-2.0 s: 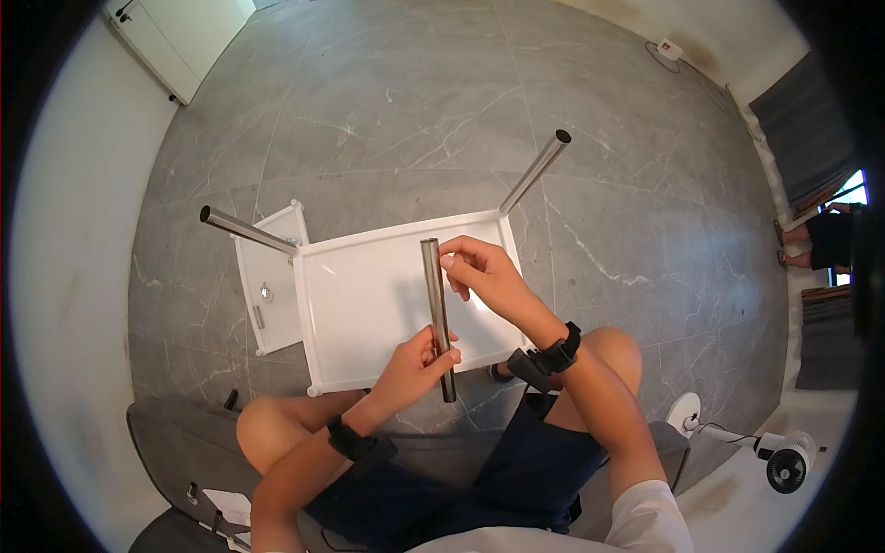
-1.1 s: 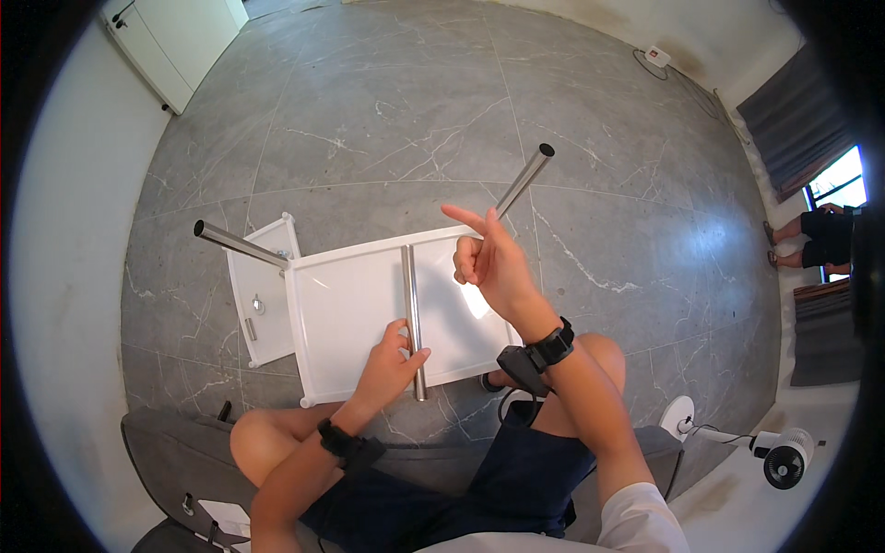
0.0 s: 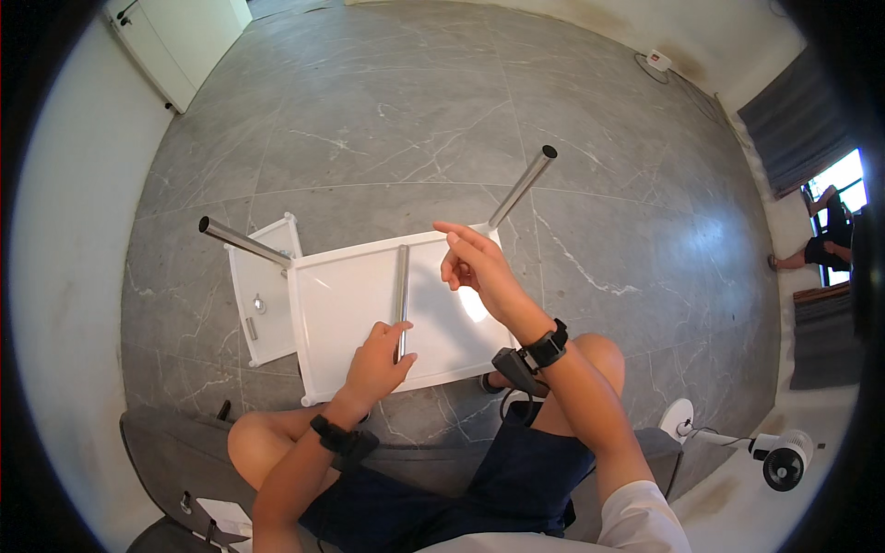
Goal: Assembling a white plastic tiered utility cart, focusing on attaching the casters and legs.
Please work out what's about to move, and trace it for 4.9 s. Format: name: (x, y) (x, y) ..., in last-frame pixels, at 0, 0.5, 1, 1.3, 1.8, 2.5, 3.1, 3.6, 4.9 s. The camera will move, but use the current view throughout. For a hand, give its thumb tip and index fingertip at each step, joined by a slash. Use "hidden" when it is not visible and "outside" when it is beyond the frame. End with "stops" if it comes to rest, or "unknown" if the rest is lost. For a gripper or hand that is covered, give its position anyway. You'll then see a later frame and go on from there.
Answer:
left hand: (413, 353)/(406, 316) (403, 365)/(396, 342) (436, 363)/(416, 330) (428, 347)/(414, 318) (402, 327)/(409, 315) (389, 343)/(392, 294) (392, 350)/(397, 291) unknown
right hand: (451, 236)/(435, 229) (451, 238)/(433, 236) (454, 238)/(437, 240) (454, 238)/(436, 242) (446, 246)/(432, 249) (452, 261)/(441, 228) (462, 282)/(445, 207) (461, 280)/(446, 208) (463, 273)/(447, 224)

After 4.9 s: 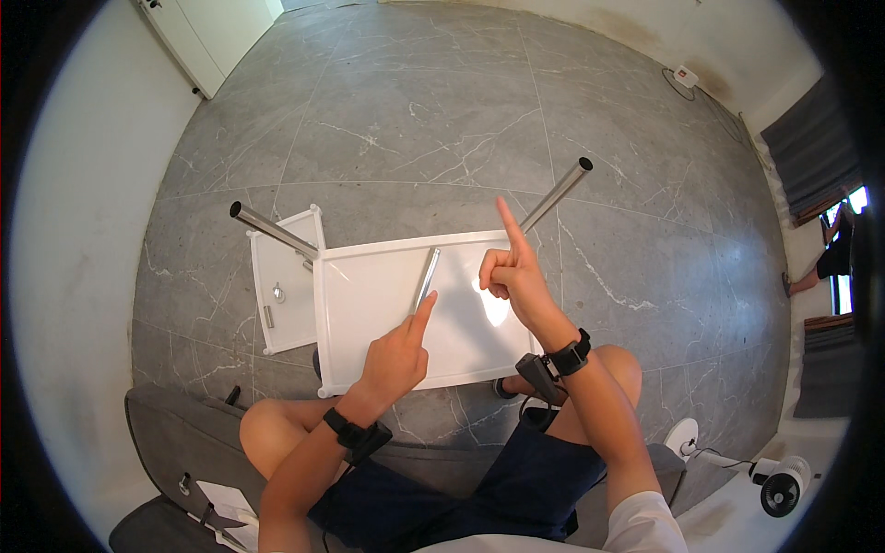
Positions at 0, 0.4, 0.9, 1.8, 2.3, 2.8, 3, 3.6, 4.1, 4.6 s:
long steel tube leg: (420, 296) (419, 298) (423, 298) (425, 298) (422, 298) (454, 311) (468, 313) (477, 301) (568, 313) (589, 357)
left hand: (417, 349)/(430, 293) (420, 350)/(430, 339) (424, 355)/(427, 358) (423, 358)/(426, 357) (418, 361)/(415, 341) (460, 368)/(453, 337) (462, 347)/(464, 324) (462, 336)/(471, 311) (453, 312)/(466, 305) (448, 333)/(454, 324)
right hand: (492, 276)/(479, 226) (498, 245)/(487, 211) (544, 217)/(540, 195) (534, 220)/(510, 203) (524, 220)/(503, 203) (494, 248)/(482, 236) (509, 267)/(499, 249) (489, 321)/(480, 293) (552, 329)/(558, 315) (590, 373)/(587, 355)

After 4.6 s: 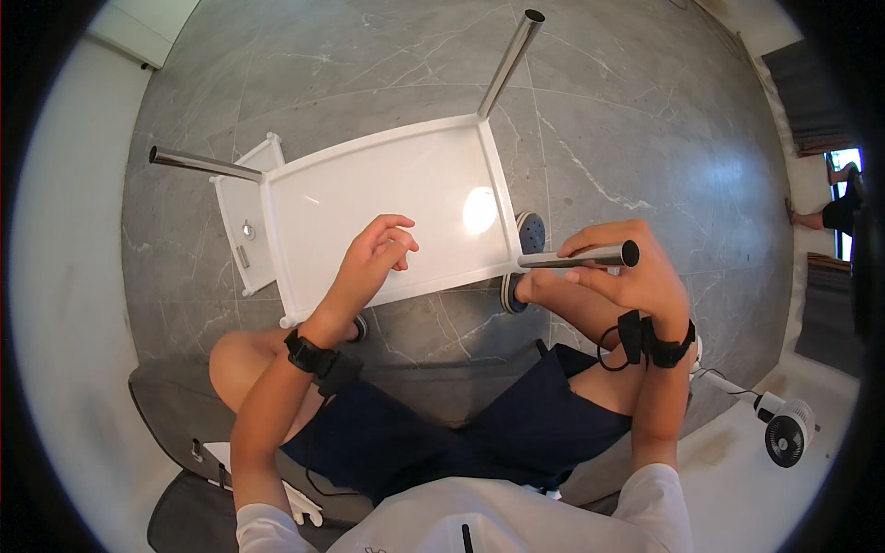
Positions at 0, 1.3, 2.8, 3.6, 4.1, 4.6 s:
long steel tube leg: (578, 259) (567, 274) (557, 297) (550, 294) stops
long steel tube leg: (221, 474) (221, 474) (221, 474) (221, 474) (214, 470) (157, 474)
left hand: (406, 239)/(414, 227) (416, 249)/(417, 237) (255, 451)/(255, 447) (234, 443)/(224, 449) (224, 454)/(220, 452) (205, 498)/(181, 483)
right hand: (577, 277)/(572, 255) (585, 292)/(567, 266) (570, 183)/(559, 177) (513, 246)/(497, 251) (610, 220)/(597, 216) (700, 237)/(697, 210)

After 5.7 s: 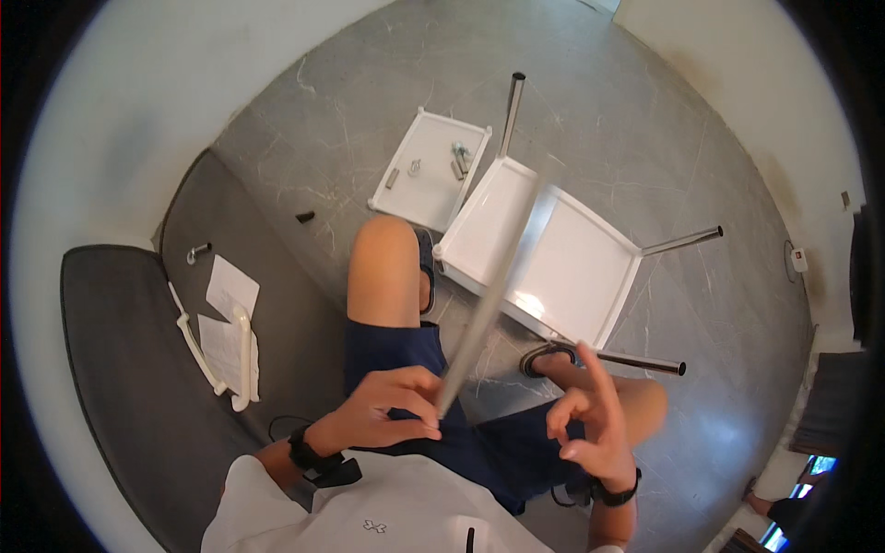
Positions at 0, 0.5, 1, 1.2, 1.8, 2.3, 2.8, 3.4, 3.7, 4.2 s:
long steel tube leg: (495, 293) (534, 312) (438, 232) (436, 229) (452, 237) (443, 233) stops
left hand: (435, 429)/(430, 418) (428, 385)/(430, 369) (326, 328)/(325, 323) (329, 317)/(327, 314) (351, 295)/(355, 316) (346, 297)/(349, 318) (344, 298)/(345, 318) stops
right hand: (559, 444)/(582, 350) (569, 316)/(566, 312) (459, 236)/(464, 232) (458, 232)/(464, 229) (470, 234)/(475, 237) (458, 230)/(462, 232) (533, 322)/(543, 292) (611, 433)/(598, 456) (615, 433)/(602, 457) (613, 426)/(602, 449)

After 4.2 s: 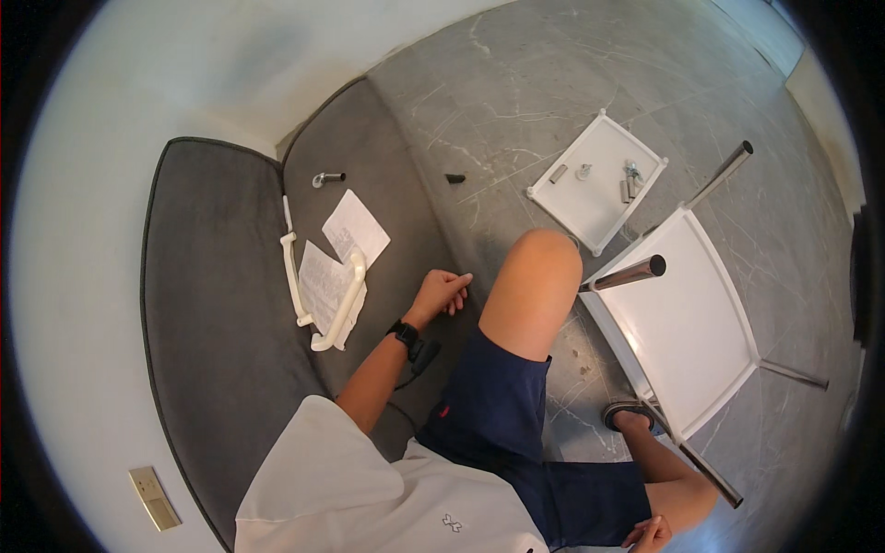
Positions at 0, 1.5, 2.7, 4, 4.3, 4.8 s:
white plastic tray holding casters: (597, 181) (597, 181) (597, 181) (557, 137) (560, 114) (607, 112)
left hand: (471, 275)/(463, 296) (350, 299)/(337, 283) (533, 220)/(534, 232) (501, 204)/(499, 202) (485, 173)/(485, 165) (443, 125)/(459, 110)
right hand: (659, 513)/(637, 528) (623, 514)/(582, 538) (631, 509)/(586, 536) (635, 512)/(594, 536) (625, 509)/(590, 525) (639, 503)/(627, 501)

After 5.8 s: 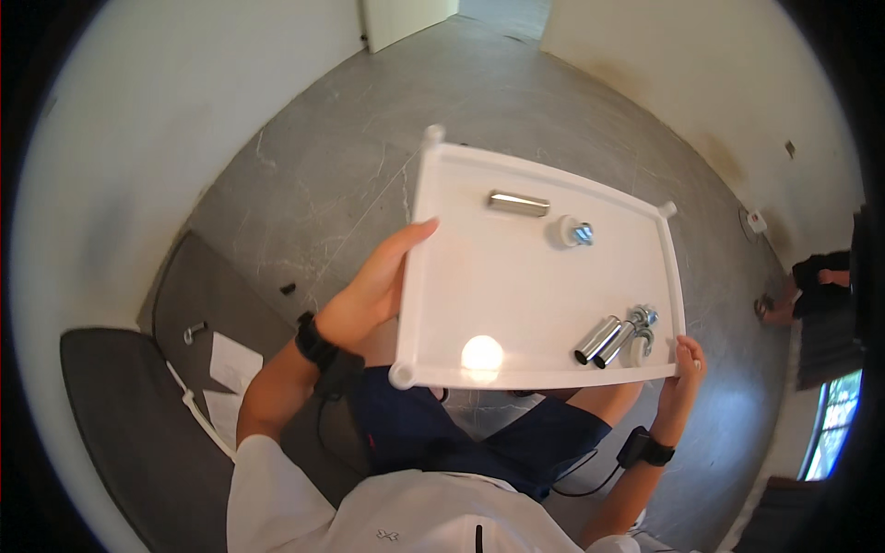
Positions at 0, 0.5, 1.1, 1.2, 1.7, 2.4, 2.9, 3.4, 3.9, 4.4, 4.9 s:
long steel tube leg: (424, 302) (424, 302) (461, 273) (462, 273) (458, 278) (445, 287) (436, 269) (412, 286) (397, 281) (386, 277) (385, 276)
white plastic tray holding casters: (546, 276) (613, 231) (630, 215) (631, 213) (625, 215) (622, 228) (607, 240) (547, 259) (551, 260) (544, 253) (538, 244)
left hand: (431, 215)/(454, 226) (394, 263)/(402, 233) (463, 314)/(458, 260) (463, 312)/(458, 260) (457, 296)/(450, 263) (446, 295)/(444, 265) (442, 295)/(438, 267) (415, 279)/(406, 254) (385, 263)/(380, 241) (364, 256)/(362, 235) (365, 253)/(362, 233)
right hand: (681, 347)/(679, 336) (700, 350)/(702, 338) (706, 347)/(716, 334) (707, 348)/(715, 335) (708, 349)/(712, 337) (706, 350)/(710, 342) (701, 356)/(702, 346) (679, 347)/(678, 339) (668, 363)/(677, 328) (684, 373)/(670, 315) (681, 365)/(669, 317)

